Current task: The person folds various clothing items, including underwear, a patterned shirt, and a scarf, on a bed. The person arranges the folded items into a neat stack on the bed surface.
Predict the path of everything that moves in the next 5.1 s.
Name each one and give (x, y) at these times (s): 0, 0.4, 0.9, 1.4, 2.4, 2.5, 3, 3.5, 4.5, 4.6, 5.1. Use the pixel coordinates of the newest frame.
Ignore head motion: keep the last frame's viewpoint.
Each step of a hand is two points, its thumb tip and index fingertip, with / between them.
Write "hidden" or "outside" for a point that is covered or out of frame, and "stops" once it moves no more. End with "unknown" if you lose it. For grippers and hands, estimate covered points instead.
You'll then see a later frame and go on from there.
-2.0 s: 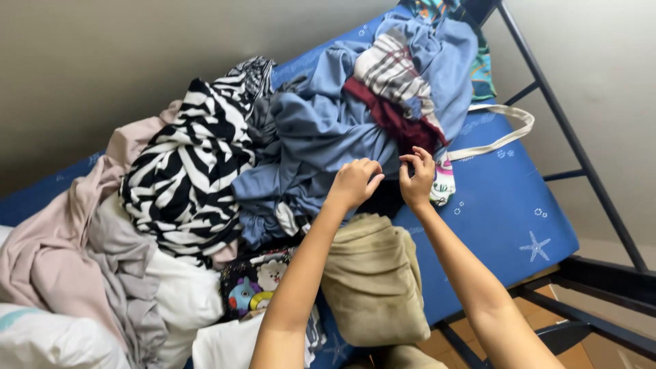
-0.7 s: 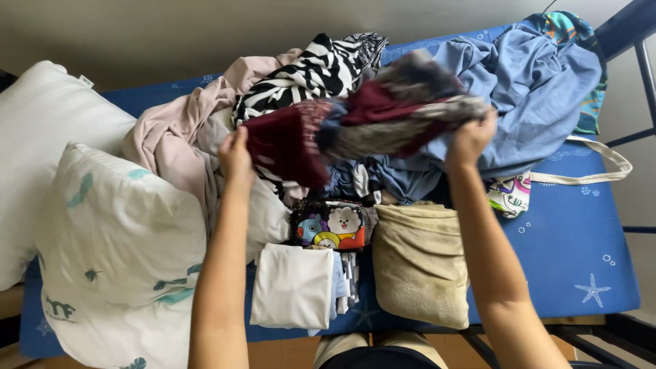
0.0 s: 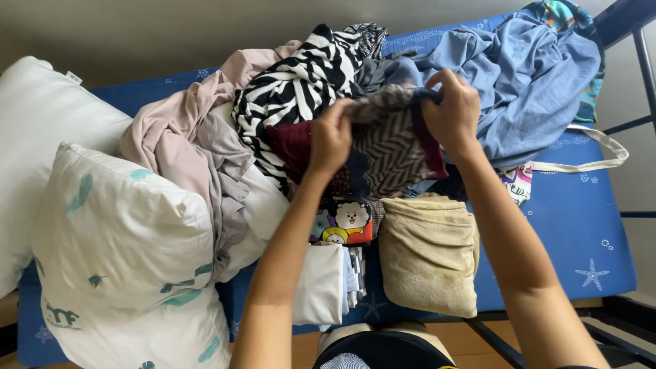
maroon, blue and white patterned scarf: (377, 141) (378, 92) (378, 151) (412, 148) (414, 148) (413, 141) (365, 144) (371, 143) (358, 116) (359, 124) (349, 136)
left hand: (350, 112)/(359, 108) (230, 106)/(230, 96) (195, 142)/(204, 136) (303, 106)/(325, 101) (324, 140)/(333, 149) (311, 143)/(317, 153) (257, 180)/(241, 179) (256, 184)/(239, 147) (259, 141)/(275, 130) (250, 151)/(264, 131) (221, 133)/(229, 124)
right hand: (430, 95)/(431, 85) (494, 82)/(487, 71) (543, 91)/(529, 90) (350, 149)/(350, 128) (342, 162)/(347, 147) (348, 167)/(350, 158) (448, 130)/(434, 110) (461, 124)/(462, 103) (477, 98)/(477, 86) (481, 104)/(475, 73) (465, 126)/(442, 83)

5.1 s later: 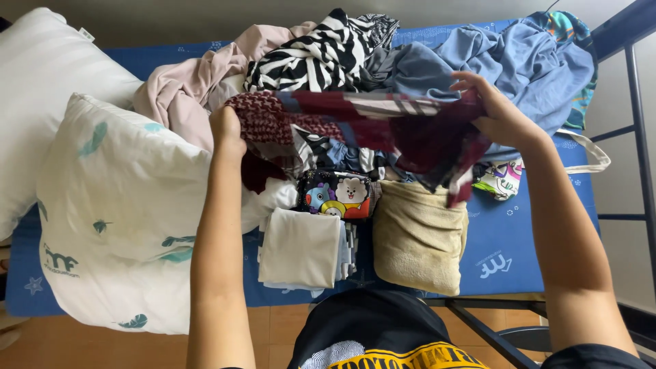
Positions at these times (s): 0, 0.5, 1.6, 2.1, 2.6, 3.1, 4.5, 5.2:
maroon, blue and white patterned scarf: (359, 121) (317, 144) (373, 123) (362, 121) (345, 137) (350, 129) (346, 127) (342, 131)
left hand: (231, 104)/(240, 96) (405, 159)/(387, 120) (362, 141)/(360, 124) (303, 106)/(310, 107) (333, 105)/(342, 113) (304, 103)/(292, 89) (295, 119)/(288, 104) (301, 109)/(304, 113)
right hand: (474, 120)/(459, 76) (410, 124)/(414, 112) (449, 82)/(435, 74) (471, 82)/(475, 83) (388, 124)/(381, 115) (462, 80)/(455, 80) (475, 89)/(460, 69) (415, 134)/(417, 87)

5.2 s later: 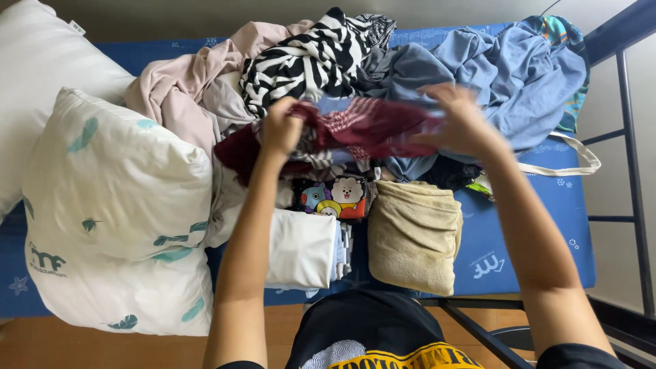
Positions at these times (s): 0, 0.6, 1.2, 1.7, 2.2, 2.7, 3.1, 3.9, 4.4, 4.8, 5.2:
maroon, blue and white patterned scarf: (343, 131) (357, 143) (372, 158) (375, 153) (364, 153) (366, 160) (364, 149) (369, 147) (388, 135) (403, 137) (342, 151)
left hand: (303, 108)/(305, 112) (331, 118)/(331, 108) (390, 124)/(393, 111) (381, 116)/(374, 130) (363, 108)/(370, 117) (381, 115)/(371, 131) (363, 104)/(357, 128) (351, 126)/(343, 134) (256, 113)/(247, 108) (270, 148)/(261, 117) (434, 131)/(437, 111)
right hand: (416, 136)/(420, 89) (451, 100)/(437, 91) (430, 115)/(416, 95) (436, 108)/(430, 105) (412, 139)/(402, 138) (392, 129)/(390, 120) (424, 108)/(414, 112) (439, 99)/(439, 101) (588, 86)/(582, 103) (588, 86)/(580, 100) (441, 120)/(441, 121)

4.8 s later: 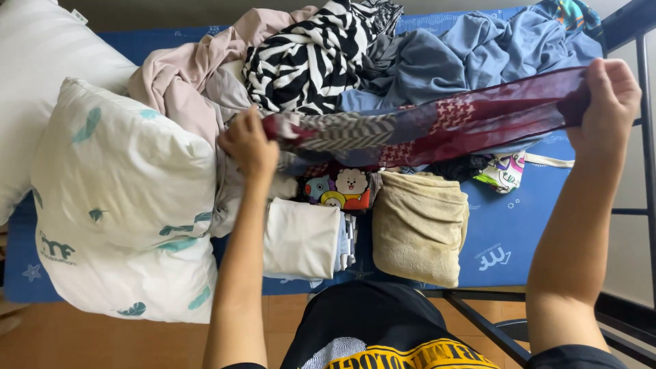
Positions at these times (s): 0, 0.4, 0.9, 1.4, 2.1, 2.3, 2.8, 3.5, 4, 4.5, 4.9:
maroon, blue and white patterned scarf: (405, 128) (342, 144) (382, 147) (389, 141) (360, 141) (370, 119) (403, 114) (390, 131) (377, 150) (356, 141) (418, 107)
left hand: (269, 141)/(260, 109) (437, 122)/(440, 101) (378, 136)/(364, 150) (356, 126)/(362, 129) (350, 113)/(345, 117) (294, 98)/(299, 100) (271, 137)/(248, 120) (369, 111)/(370, 114) (319, 134)/(322, 137) (333, 114)/(333, 119) (231, 106)/(230, 100)
right hand: (598, 72)/(590, 87) (443, 111)/(444, 111) (537, 81)/(536, 84) (499, 91)/(515, 61) (407, 114)/(404, 108) (474, 67)/(471, 69) (566, 38)/(559, 44) (508, 70)/(502, 78) (475, 91)/(504, 80) (407, 106)/(409, 111) (626, 43)/(600, 35)

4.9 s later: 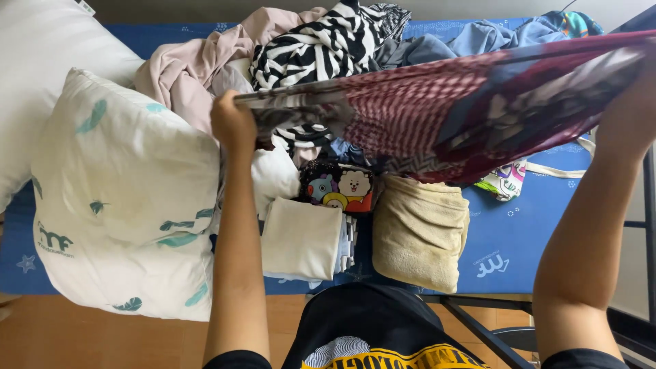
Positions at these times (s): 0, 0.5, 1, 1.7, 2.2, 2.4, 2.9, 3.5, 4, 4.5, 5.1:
maroon, blue and white patterned scarf: (430, 113) (437, 121) (432, 136) (395, 139) (403, 146) (401, 142) (403, 144) (404, 144) (402, 147) (400, 145) (404, 138)
left hand: (243, 102)/(243, 96) (224, 122)/(224, 109) (214, 120)/(218, 119) (295, 100)/(297, 102) (381, 122)/(393, 118) (378, 137)/(379, 132) (378, 103)/(377, 116) (392, 119)/(394, 119) (400, 124)/(401, 107) (387, 110)/(384, 106) (378, 106)/(384, 108)
right hand: (642, 61)/(617, 52) outside/(646, 61) (637, 85)/(618, 83) (475, 121)/(483, 97) (391, 129)/(388, 99) (403, 119)/(398, 109) (400, 115)/(409, 96) (401, 115)/(403, 101) (396, 114)/(399, 100) (394, 108)/(406, 104) (410, 94)/(421, 91)

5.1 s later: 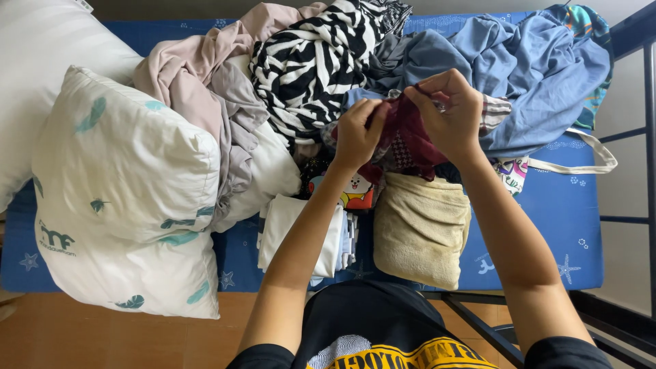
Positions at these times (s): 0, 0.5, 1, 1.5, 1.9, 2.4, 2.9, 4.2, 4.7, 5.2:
maroon, blue and white patterned scarf: (405, 135) (425, 118) (421, 132) (432, 143) (431, 145) (431, 136) (422, 137) (411, 102) (382, 111) (384, 111)
left hand: (380, 103)/(385, 105) (331, 130)/(328, 122) (393, 139)/(391, 102) (431, 112)/(436, 101) (455, 108)/(443, 95) (429, 107)/(427, 94) (454, 121)/(440, 105) (325, 118)/(319, 109) (456, 101)/(456, 78) (456, 105)/(451, 90)
right hand: (411, 90)/(423, 88) (520, 41)/(535, 46) (474, 64)/(490, 63) (458, 76)/(472, 70) (445, 76)/(458, 70) (456, 57)/(469, 56) (454, 53)/(470, 48) (563, 35)/(582, 37) (469, 74)/(483, 70) (463, 80)/(472, 74)

